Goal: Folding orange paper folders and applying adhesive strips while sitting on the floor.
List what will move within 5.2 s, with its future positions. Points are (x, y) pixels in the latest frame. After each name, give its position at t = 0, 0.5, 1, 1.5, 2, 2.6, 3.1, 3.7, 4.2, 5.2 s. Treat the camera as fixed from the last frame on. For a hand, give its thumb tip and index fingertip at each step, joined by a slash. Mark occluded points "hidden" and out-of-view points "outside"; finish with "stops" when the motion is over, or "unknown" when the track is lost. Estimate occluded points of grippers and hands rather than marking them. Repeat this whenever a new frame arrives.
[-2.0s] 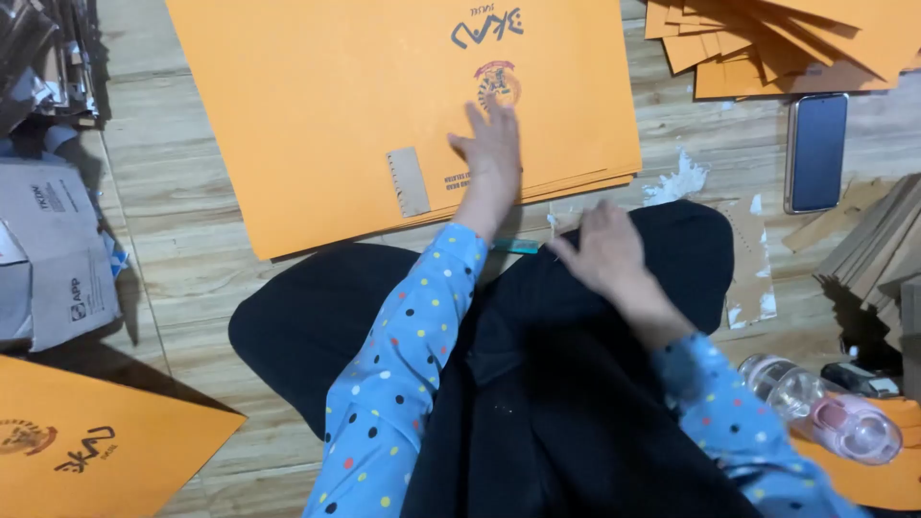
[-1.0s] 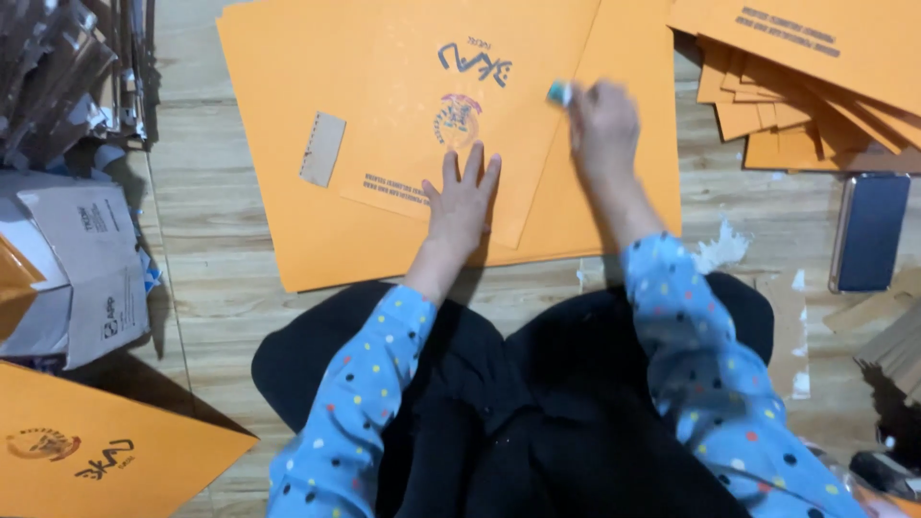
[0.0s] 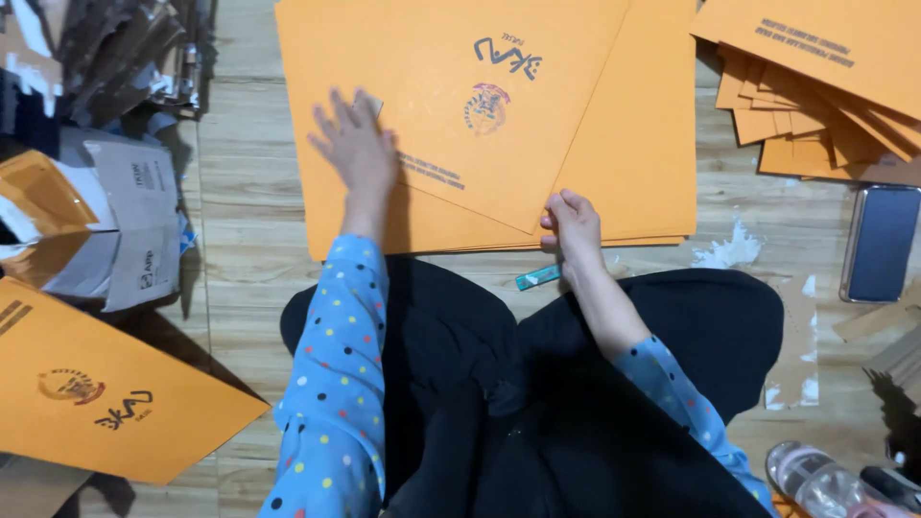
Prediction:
orange printed paper folder: (501, 83) (606, 70) (825, 151) stops
orange printed paper folder: (648, 129) (648, 129) (648, 129) (487, 125) (489, 123) (490, 138) (490, 140) (491, 135) (484, 135) (495, 140)
small cardboard strip: (368, 115) (351, 142) (315, 197) stops
left hand: (394, 136)/(367, 96) (357, 164)/(342, 146) (449, 252)/(466, 194) (445, 244)/(457, 208) (478, 251)/(467, 208) (538, 196)/(539, 190) (548, 194)/(544, 186) (519, 204)/(515, 207) (526, 206)/(524, 202) (548, 209)/(544, 190)
right hand: (549, 196)/(558, 193) (784, 71)/(764, 67) unknown

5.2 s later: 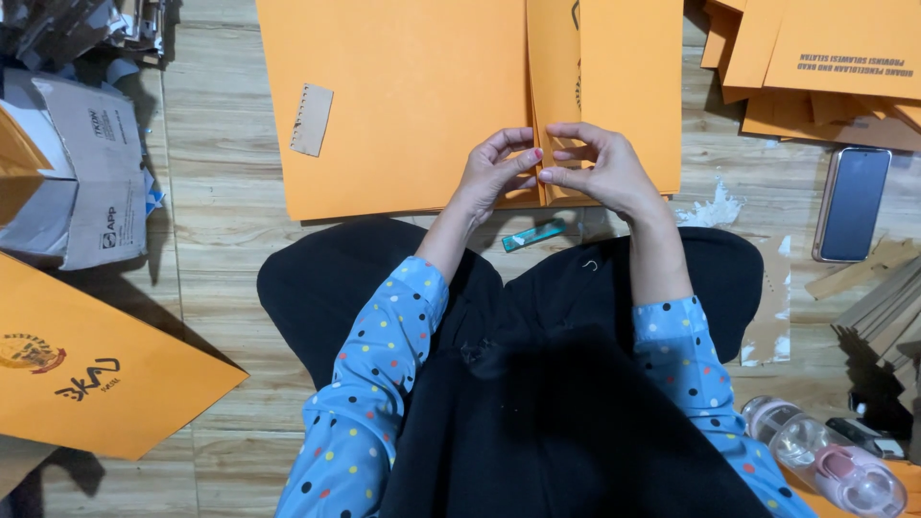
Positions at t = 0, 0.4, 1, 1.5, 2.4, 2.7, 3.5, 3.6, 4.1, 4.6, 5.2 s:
orange printed paper folder: (486, 79) (486, 80) (487, 74) (470, 61) (612, 28) (588, 25) (525, 60) (509, 63) (518, 55) stops
small cardboard strip: (311, 119) (311, 119) (311, 119) (311, 119) (311, 119) (311, 119) (311, 119) (311, 119) (311, 119) (247, 122) (388, 138)
left hand: (541, 152)/(536, 135) (536, 154)/(535, 138) (525, 159)/(526, 157) (373, 142)/(338, 105) (297, 11)/outside (334, 87)/(309, 52) (420, 113)/(407, 109) (436, 111)/(427, 118) (444, 117)/(437, 112) (301, 164)/(278, 91) (419, 188)/(407, 123)
right hand: (538, 177)/(550, 129) (538, 177)/(551, 130) (589, 95)/(641, 53) (661, 91)/(665, 87) (862, 96)/(895, 61) (742, 124)/(765, 117) (507, 131)/(511, 126) (478, 146)/(481, 143) (537, 103)/(600, 31) (524, 109)/(581, 48) (525, 108)/(579, 48)

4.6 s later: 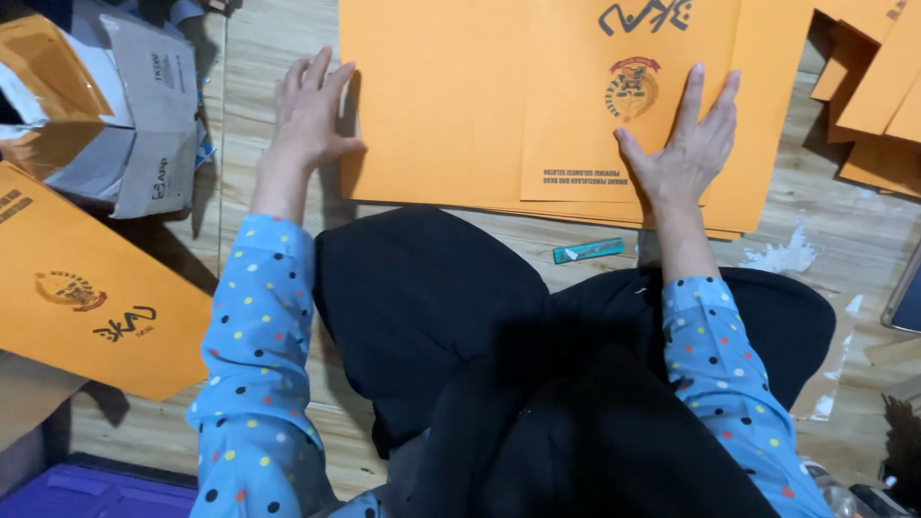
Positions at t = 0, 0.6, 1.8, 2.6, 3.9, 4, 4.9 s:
orange printed paper folder: (627, 65) (627, 68) (626, 80) (614, 82) stops
small cardboard strip: (331, 108) (482, 151) (492, 167) (488, 168) stops
left hand: (365, 146)/(353, 64) (486, 192)/(488, 122) (480, 177)/(495, 149) (481, 205)/(492, 150) (478, 203)/(492, 148) (479, 203)/(491, 148) (466, 183)/(484, 169)
right hand: (616, 125)/(699, 68) (616, 123)/(696, 68) (618, 123)/(698, 71) (603, 124)/(684, 69) stops

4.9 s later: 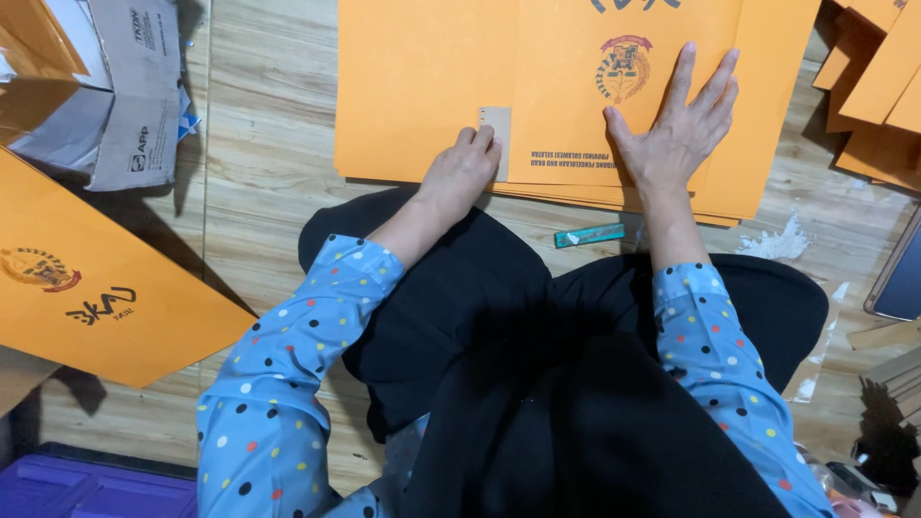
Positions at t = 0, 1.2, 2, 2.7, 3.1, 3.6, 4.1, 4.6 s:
left hand: (469, 161)/(487, 147) (480, 169)/(485, 155) (506, 181)/(490, 154) (503, 169)/(499, 146) (511, 176)/(507, 149) (509, 170)/(505, 149) (496, 169)/(504, 138) (489, 166)/(505, 138)

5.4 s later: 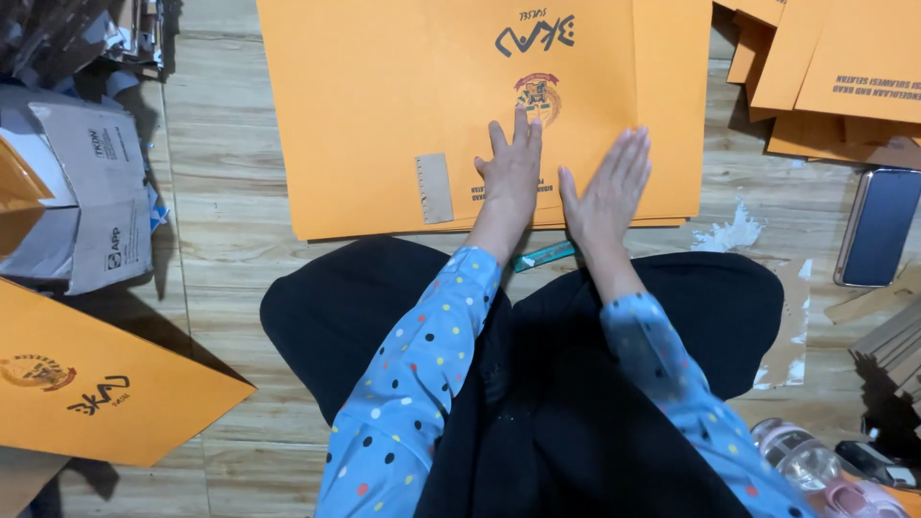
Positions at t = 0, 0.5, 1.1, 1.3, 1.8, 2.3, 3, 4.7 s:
orange printed paper folder: (535, 69) (535, 72) (531, 77) (530, 76) (535, 73) (537, 77) (540, 70) (476, 48)
small teal blade case: (545, 255) (545, 255) (545, 255) (545, 255) (545, 255) (545, 255) (512, 269) hidden
left hand: (509, 186)/(533, 127) (522, 178)/(532, 126) (506, 171)/(530, 120) (507, 175)/(530, 120) (510, 168)/(531, 123) (513, 173)/(534, 125) (624, 201)/(659, 183) (468, 186)/(503, 113)
right hand: (562, 168)/(625, 130) (560, 136)/(627, 89) outside outside (574, 89)/(628, 40) (581, 221)/(637, 173) (547, 282)/(546, 256) unknown

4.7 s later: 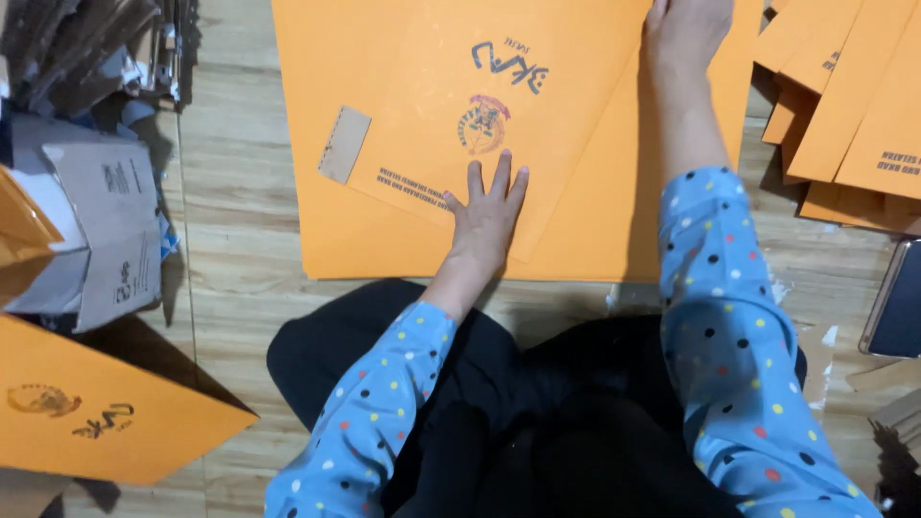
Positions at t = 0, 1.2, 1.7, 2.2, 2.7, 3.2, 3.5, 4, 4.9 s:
orange printed paper folder: (498, 94) (497, 81) (671, 55) outside stops
orange paper folder sheet: (612, 194) (612, 194) (612, 194) (612, 194) (612, 194) (512, 168) (514, 157) (505, 127) (513, 131)
small cardboard strip: (344, 144) (344, 144) (329, 182) (293, 215) stops
left hand: (482, 241)/(522, 170) (491, 241)/(490, 212) (403, 225)/(358, 181) (421, 243)/(387, 197) (495, 275)/(509, 241) (502, 271)/(502, 250) (502, 298)/(507, 244) (560, 293)/(580, 243) (557, 285)/(590, 242)

